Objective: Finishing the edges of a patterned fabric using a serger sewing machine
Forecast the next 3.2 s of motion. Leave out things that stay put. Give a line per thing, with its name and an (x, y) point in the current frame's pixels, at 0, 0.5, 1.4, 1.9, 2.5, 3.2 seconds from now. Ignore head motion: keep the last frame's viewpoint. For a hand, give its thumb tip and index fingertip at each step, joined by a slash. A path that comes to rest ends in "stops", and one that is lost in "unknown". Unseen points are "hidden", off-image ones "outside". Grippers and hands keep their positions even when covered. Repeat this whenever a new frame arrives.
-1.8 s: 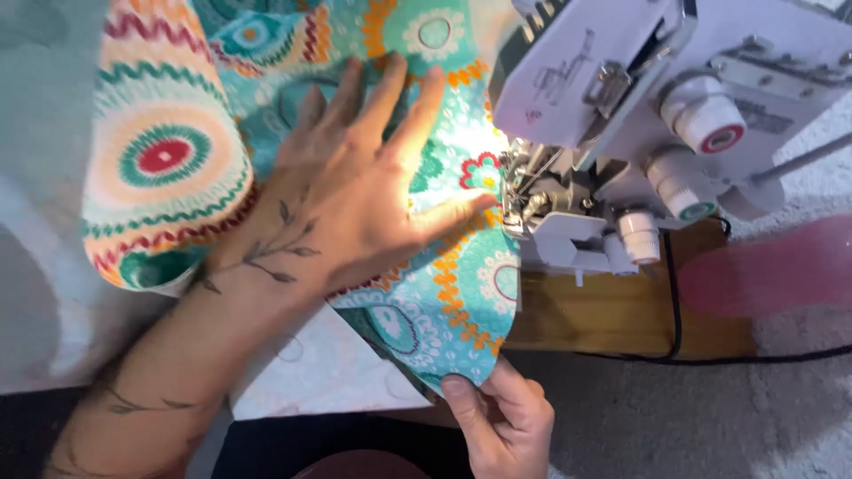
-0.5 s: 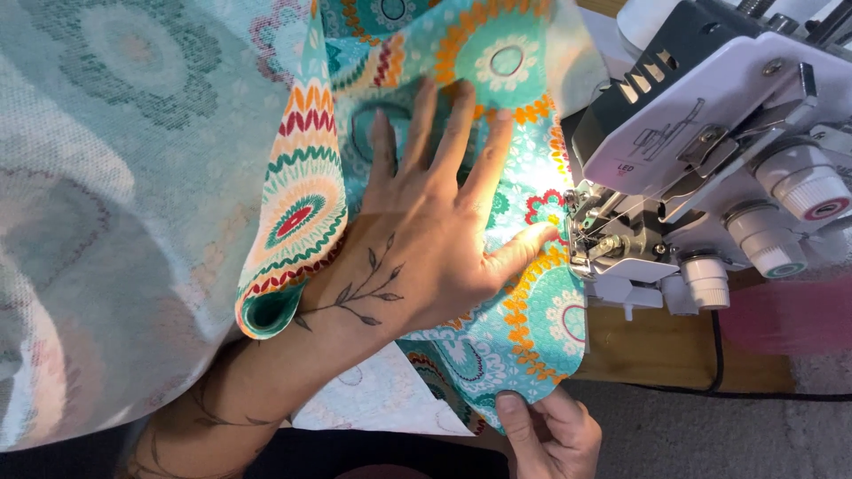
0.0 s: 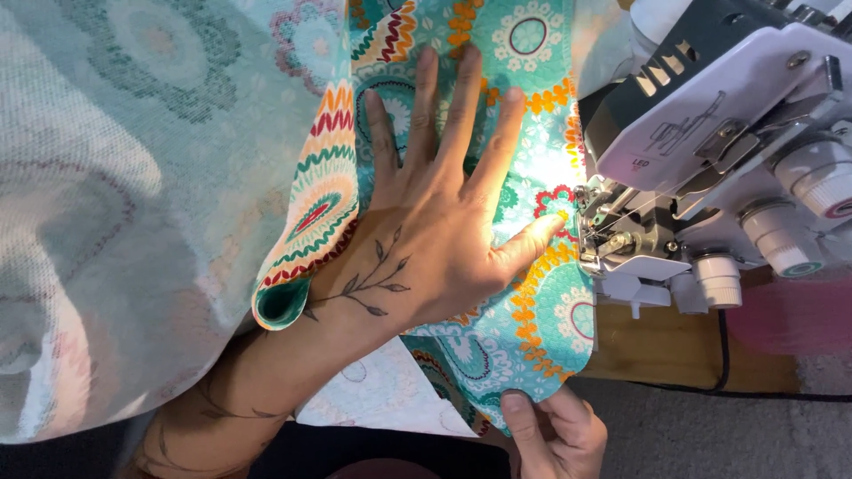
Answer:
turquoise floral patterned fabric: (306, 186) (305, 194) (273, 210) (286, 202) (306, 189) (402, 222)
left hand: (558, 225)/(521, 87) (549, 227)/(509, 106) (538, 83)/(577, 63) (560, 73)/(554, 81) (503, 147)/(563, 121) (617, 365)/(619, 315)
right hand: (509, 392)/(507, 381) (507, 396)/(509, 369) (505, 416)/(507, 436) (507, 406)/(512, 425) (513, 399)/(513, 370) (515, 430)/(503, 424)

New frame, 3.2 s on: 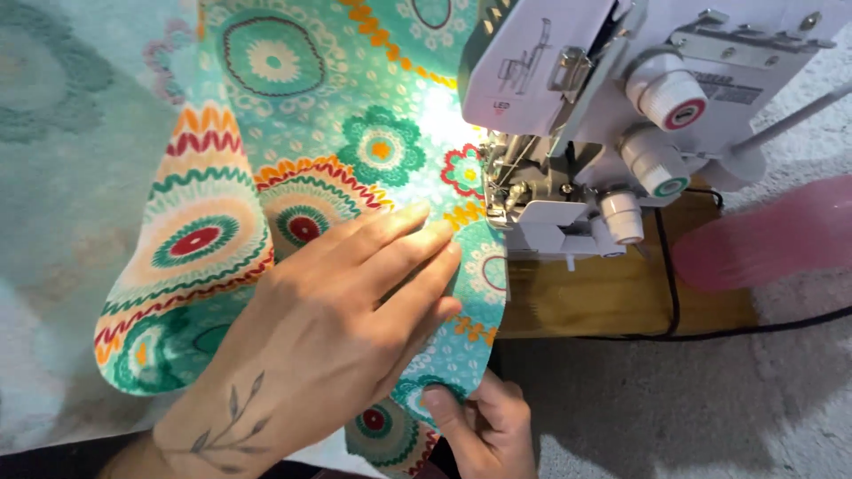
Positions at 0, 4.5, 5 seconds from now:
turquoise floral patterned fabric: (266, 193) (310, 185) (300, 185)
left hand: (457, 298)/(461, 250) (469, 308)/(492, 258) (468, 290)/(493, 236)
right hand: (431, 387)/(425, 385) (430, 409)/(426, 371) (444, 395)/(430, 365)

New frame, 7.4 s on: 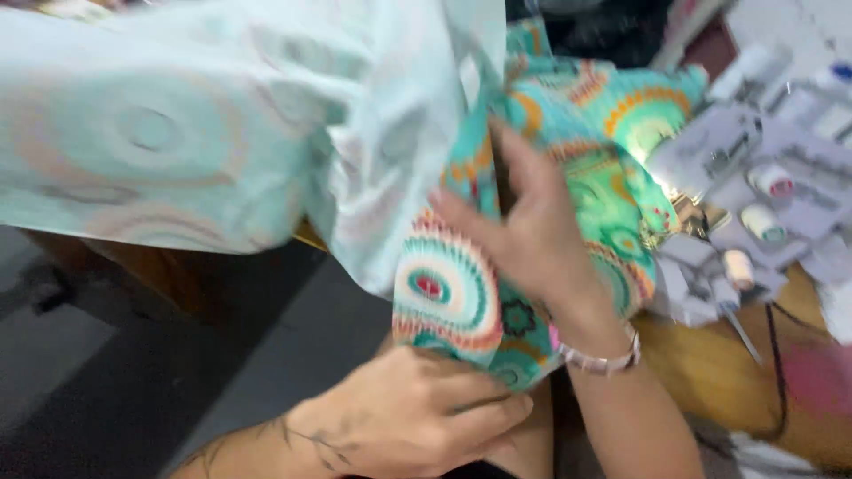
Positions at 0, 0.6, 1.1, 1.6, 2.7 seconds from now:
turquoise floral patterned fabric: (386, 173) (322, 179) (349, 270) (358, 226) (335, 227)
left hand: (511, 435)/(519, 396) (206, 148)/(238, 136) (257, 183)/(251, 159) (188, 158)/(176, 140) (96, 279)/(54, 267)
right hand: (428, 192)/(441, 148) (331, 317)/(310, 289) (300, 247)/(296, 252) (463, 93)/(452, 99) outside

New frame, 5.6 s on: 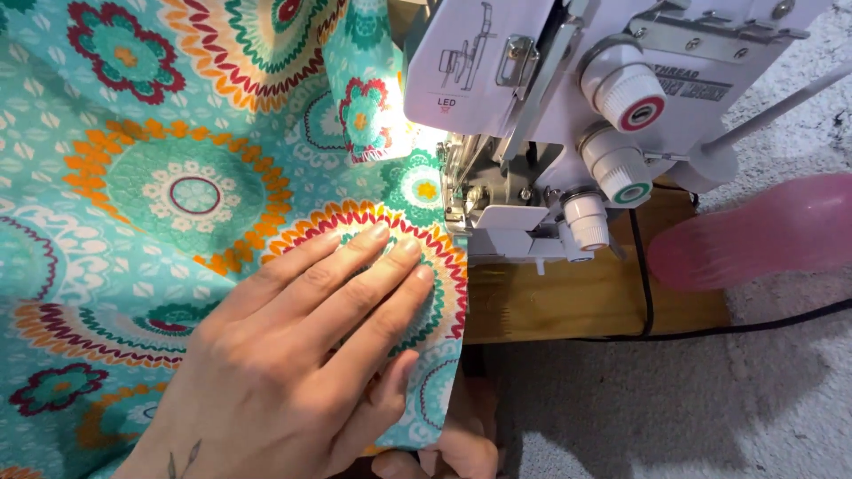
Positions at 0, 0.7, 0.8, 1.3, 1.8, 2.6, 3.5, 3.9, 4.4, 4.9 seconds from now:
turquoise floral patterned fabric: (213, 213) (130, 285) (117, 305) (67, 364) (121, 309) (138, 306) (140, 336) (148, 326) (158, 333) (152, 351)
left hand: (410, 352)/(434, 275) (409, 344)/(425, 266) (412, 345)/(422, 268) (430, 465)/(438, 396) (427, 395)/(439, 322) (429, 394)/(430, 336) (453, 476)/(438, 375) (470, 448)/(433, 333) outside/(440, 381) outside/(424, 365)
right hand: (387, 446)/(375, 429) (399, 430)/(391, 391) (399, 431)/(390, 383) (417, 424)/(407, 430) (400, 424)/(390, 355) (395, 402)/(394, 410) (440, 390)/(425, 360) (370, 437)/(388, 453) (406, 431)/(426, 465) (416, 427)/(403, 419)

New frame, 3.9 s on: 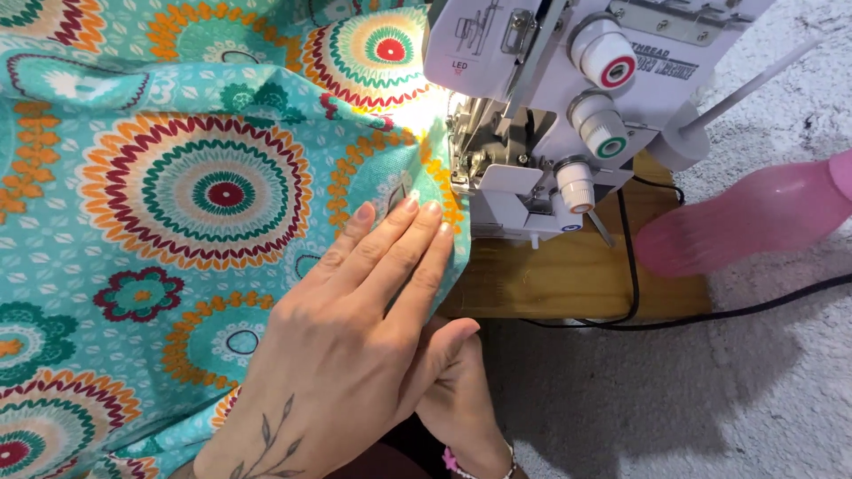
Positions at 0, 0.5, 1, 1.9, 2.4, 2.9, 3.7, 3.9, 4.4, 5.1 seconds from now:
turquoise floral patterned fabric: (220, 213) (228, 218) (224, 228) (212, 233) (147, 369) (104, 328) (139, 299) (175, 268) (188, 243) (162, 252)
left hand: (476, 323)/(451, 229) (473, 350)/(455, 264) (468, 348)/(443, 253) (463, 358)/(437, 255) (262, 70)/(307, 75) (349, 35)/(363, 12) (409, 325)/(396, 294) (402, 340)/(421, 279) (399, 308)/(417, 245) (422, 320)/(434, 257)
right hand: (386, 346)/(400, 366) (417, 344)/(433, 377) (428, 330)/(415, 333) (423, 311)/(415, 301) (407, 357)/(399, 315) (390, 342)/(389, 324) (377, 439)/(373, 410) (379, 429)/(377, 412) (377, 417)/(376, 403) (391, 385)/(383, 350)

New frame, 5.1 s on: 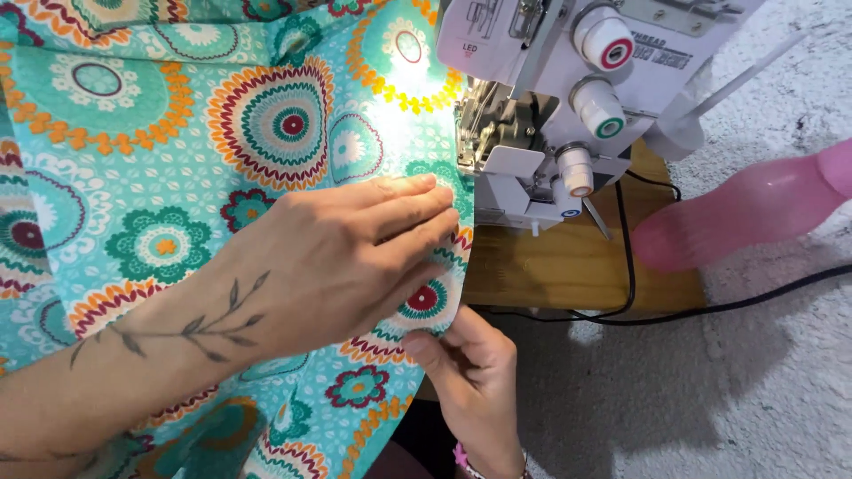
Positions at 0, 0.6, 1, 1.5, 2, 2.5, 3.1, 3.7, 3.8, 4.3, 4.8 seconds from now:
turquoise floral patterned fabric: (226, 206) (222, 188) (218, 203) (207, 209) (198, 205) (213, 321) (207, 226) (199, 208) (194, 201) (223, 374) (235, 319)
left hand: (442, 271)/(454, 220) (447, 241)/(463, 192) (451, 260)/(453, 225) (442, 256)/(453, 204) (444, 230)/(444, 192) (441, 208)/(434, 176) (449, 270)/(429, 252) (441, 243)/(452, 214) (441, 239)/(452, 215) (408, 253)/(383, 169) (381, 160)/(385, 134)
right hand: (410, 337)/(402, 310) (423, 310)/(415, 281) (435, 295)/(426, 273) (439, 298)/(427, 262) (440, 294)/(425, 264) (435, 308)/(420, 291) (449, 297)/(427, 274) (454, 295)/(426, 295) (454, 298)/(425, 293) (370, 440)/(369, 401) (349, 472)/(337, 423)

